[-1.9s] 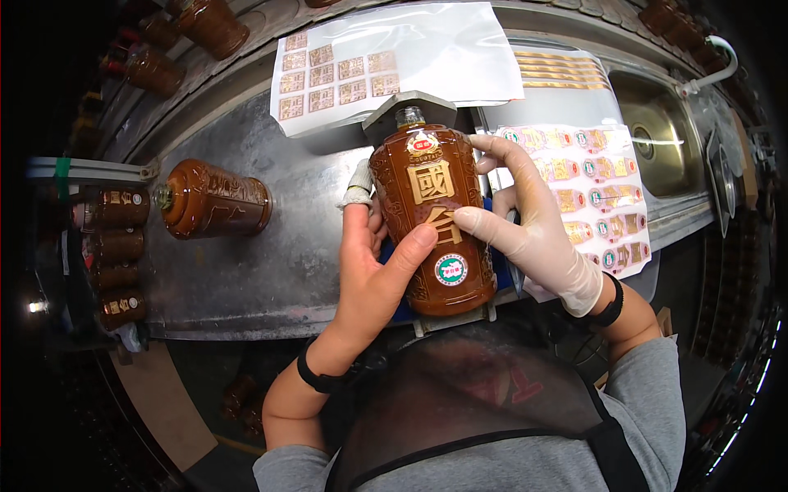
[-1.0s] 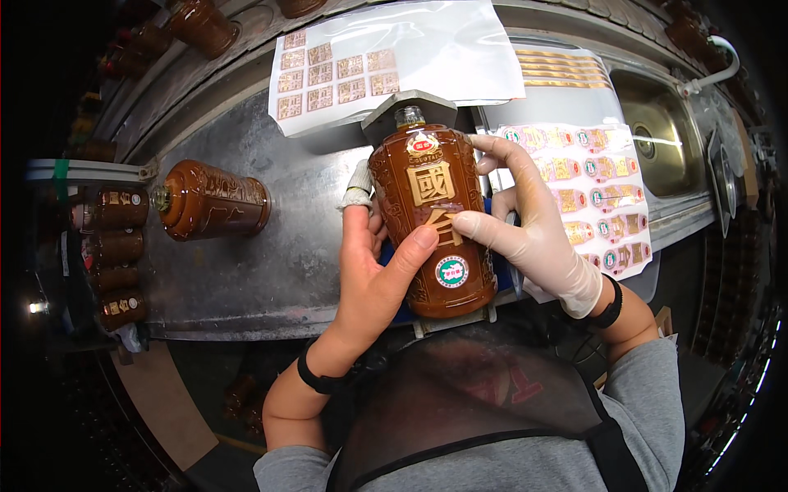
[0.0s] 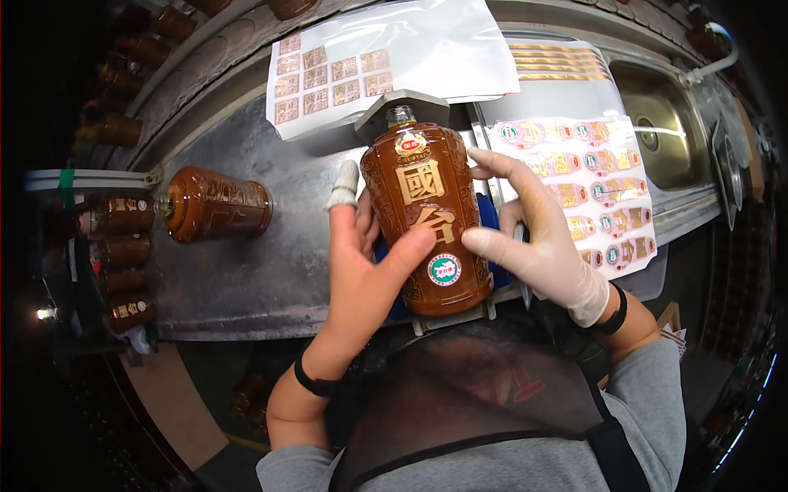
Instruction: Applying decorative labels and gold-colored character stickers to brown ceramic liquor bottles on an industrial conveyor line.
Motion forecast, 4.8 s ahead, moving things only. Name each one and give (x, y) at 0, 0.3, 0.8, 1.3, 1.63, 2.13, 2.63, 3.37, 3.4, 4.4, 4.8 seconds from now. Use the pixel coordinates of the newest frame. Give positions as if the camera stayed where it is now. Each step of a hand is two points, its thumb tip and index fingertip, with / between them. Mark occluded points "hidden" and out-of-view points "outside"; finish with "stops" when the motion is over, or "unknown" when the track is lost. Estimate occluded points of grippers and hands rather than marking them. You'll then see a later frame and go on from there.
blue scraper card: (522, 264) (515, 256) (516, 251) (514, 276) (515, 283) (516, 287) (514, 276) (547, 213) (553, 204) (527, 227) (506, 209)
left hand: (431, 227)/(377, 173) (442, 258)/(378, 180) (434, 240)/(380, 177) (425, 237)/(376, 176) (427, 236)/(371, 173) (449, 244)/(380, 175) (451, 238)/(382, 174) (432, 253)/(368, 180) (432, 255)/(369, 180) (440, 296)/(437, 230) (410, 276)/(406, 216)
right hand: (467, 245)/(479, 158) (459, 268)/(480, 159) (466, 247)/(478, 165) (470, 236)/(474, 163) (469, 242)/(475, 164) (469, 237)/(474, 164) (469, 243)/(476, 165) (523, 161)/(504, 150) (542, 143)/(519, 143) (527, 218)/(520, 169) (500, 221)/(504, 182)

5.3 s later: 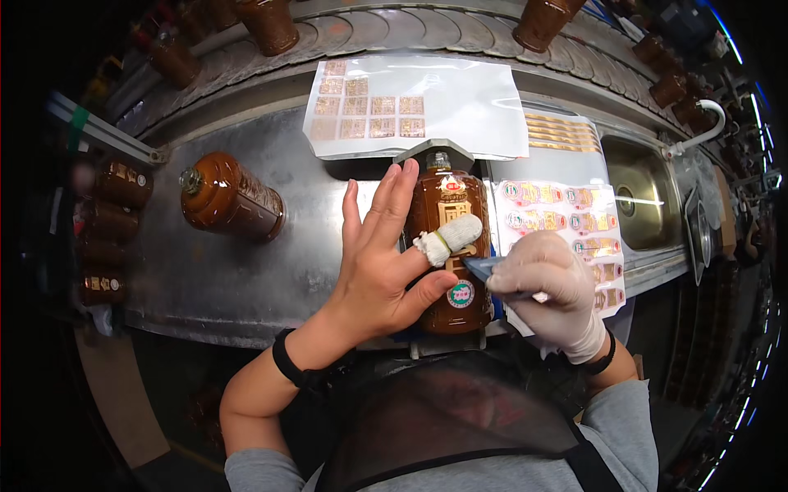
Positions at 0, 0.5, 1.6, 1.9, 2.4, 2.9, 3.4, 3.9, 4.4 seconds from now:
blue scraper card: (489, 269) (511, 239) (508, 176) (521, 194) (505, 208) (511, 210) (518, 209) (480, 194) (449, 197)
left hand: (455, 275)/(456, 227) (432, 252)/(428, 207) (450, 222)/(455, 188) (424, 196)/(433, 175) (418, 207)/(426, 178) (425, 237)/(425, 203) (430, 194)/(440, 174) (410, 236)/(411, 213) (360, 276)/(370, 243)
right hand: (504, 289)/(499, 276) (518, 232)/(508, 205) (505, 164)/(506, 135) (518, 181)/(523, 146) (502, 195)/(506, 165) (513, 206)/(512, 173) (518, 208)/(523, 170) (497, 212)/(486, 191) (484, 231)/(461, 225)

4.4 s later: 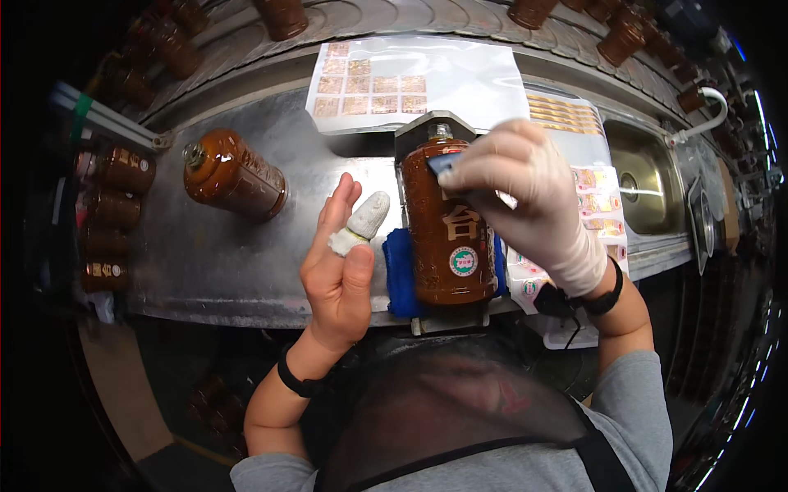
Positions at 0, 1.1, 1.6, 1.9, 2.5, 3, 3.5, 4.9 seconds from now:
brown bottle with gold characters: (451, 219) (451, 219) (451, 219) (451, 219) (451, 219) (451, 219) (451, 219) (541, 248)
blue scraper card: (447, 166) (490, 259) (514, 215) (525, 216) (544, 244) (520, 241) (484, 264) hidden
left hand: (359, 245)/(370, 215) (415, 257)/(403, 211) (453, 270)/(424, 208) (472, 271)/(480, 233) (486, 262)/(485, 232) (465, 175)/(444, 171) (419, 218)/(421, 205) (534, 169)/(526, 185)
right hand: (483, 201)/(459, 192) (509, 299)/(495, 290) (516, 213)/(524, 195) (528, 214)/(536, 193) (547, 243)/(554, 221) (517, 245)/(523, 222) (507, 289)/(489, 290) (569, 301)/(586, 237)

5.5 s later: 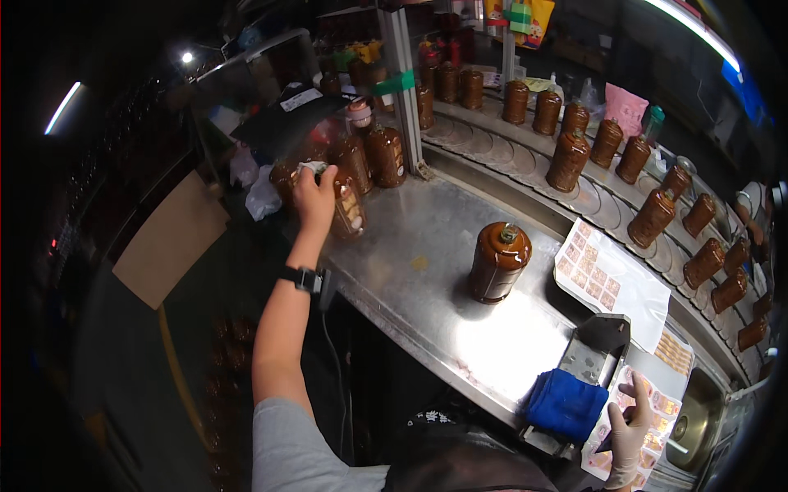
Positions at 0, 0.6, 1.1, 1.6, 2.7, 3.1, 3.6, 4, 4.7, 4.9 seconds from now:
brown bottle with gold characters: (343, 204) (335, 188) (332, 179) stops
blue scraper card: hidden (597, 425) (592, 399) hidden hidden (615, 379) (630, 231) (626, 207) hidden hidden
plain brown bottle: (500, 262) (500, 262) (481, 245) (480, 294) (539, 338) stops
plain brown bottle: hidden hidden hidden (571, 142) (571, 142) (571, 142) (571, 142) (602, 162) (611, 174) (608, 182)
plain brown bottle: hidden hidden hidden hidden hidden (471, 104) (471, 104) (471, 104) (486, 115) (494, 121)
left hand: (335, 166)/(322, 170) (325, 155)/(314, 158) (496, 228)/(488, 201) (471, 222)/(494, 234) (545, 302)/(558, 304) (541, 222)/(535, 233) (503, 172)/(489, 162) (466, 143)/(443, 133) (509, 137)/(485, 115) (524, 146)/(501, 125)
right hand: (611, 414)/(635, 375) (603, 399)/(623, 370) (577, 393)/(597, 361) (493, 382)/(524, 341) (509, 399)/(557, 343) (612, 344)/(631, 318) (613, 200)/(649, 183) (613, 180)/(643, 178) (663, 226)/(685, 209) (658, 238)/(689, 218)

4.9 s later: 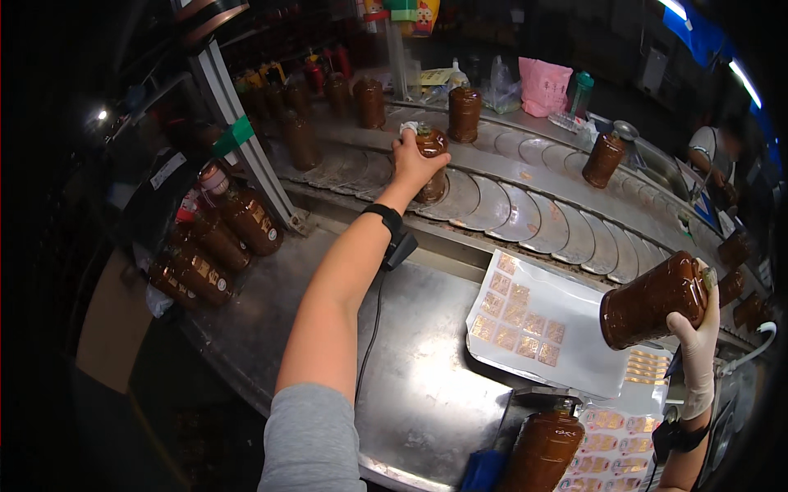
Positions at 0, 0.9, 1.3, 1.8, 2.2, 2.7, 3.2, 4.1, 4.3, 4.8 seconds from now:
blue scraper card: hidden hidden (433, 331) (454, 330) (518, 254) (528, 210) (557, 209) (555, 298) (567, 222) hidden
plain brown bottle: (655, 301) (435, 353) (400, 299) (415, 291) (422, 287) stops
plain brown bottle: (428, 166) (325, 361) (292, 395) (342, 346) (345, 302) (347, 291) (348, 284) stops
plain brown bottle: (300, 140) (300, 140) (300, 140) (300, 140) (300, 140) (501, 181) (539, 193) (368, 359) (331, 348) (325, 358)
plain brown bottle: hidden hidden (281, 181) (281, 181) (281, 181) (281, 181) (281, 181) (281, 181) (281, 181) (583, 213)
left hand: (451, 159)/(415, 132) (358, 299)/(313, 249) (371, 327)/(346, 265) (373, 304)/(337, 251) (369, 279)/(340, 235) (370, 287)/(338, 242) (370, 284)/(337, 241) (400, 397)/(336, 325) (359, 372)/(294, 322) (353, 385)/(288, 333)
right hand: (674, 314)/(698, 265) (432, 353)/(464, 262) (388, 306)/(425, 243) (413, 306)/(444, 246) (493, 218)/(515, 183) (501, 179)/(538, 146) (530, 181)/(563, 164) (491, 302)/(502, 240) (540, 191)/(572, 169) (548, 186)/(581, 171)

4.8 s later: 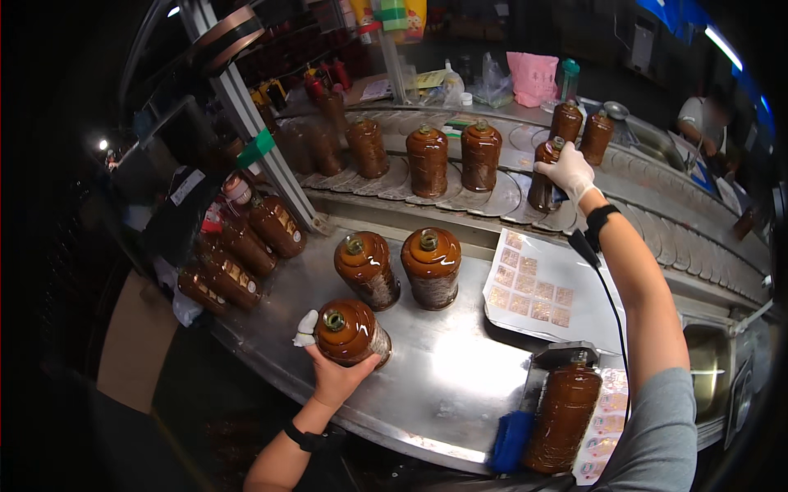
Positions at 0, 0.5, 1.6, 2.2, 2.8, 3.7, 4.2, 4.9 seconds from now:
blue scraper card: hidden hidden (566, 196) (639, 285) (619, 428) (650, 391) (636, 387) (593, 307)
plain brown bottle: (549, 175) (513, 315) (427, 321) stops
plain brown bottle: (480, 156) (480, 156) (551, 180) (593, 234) (377, 397) (328, 376) stops
left hand: (378, 358)/(317, 314) (392, 375)/(324, 325) (453, 345)/(395, 306) (453, 399)/(399, 341) (414, 421)/(339, 376) (323, 407)/(269, 386) (568, 421)/(544, 357) (565, 435)/(542, 364)
right hand: (537, 167)/(567, 151) (519, 314)/(523, 225) (542, 172)/(574, 157) (594, 256)/(609, 179) (576, 404)/(581, 325) (647, 346)/(644, 343) (629, 345)/(626, 341) (566, 292)/(592, 270)

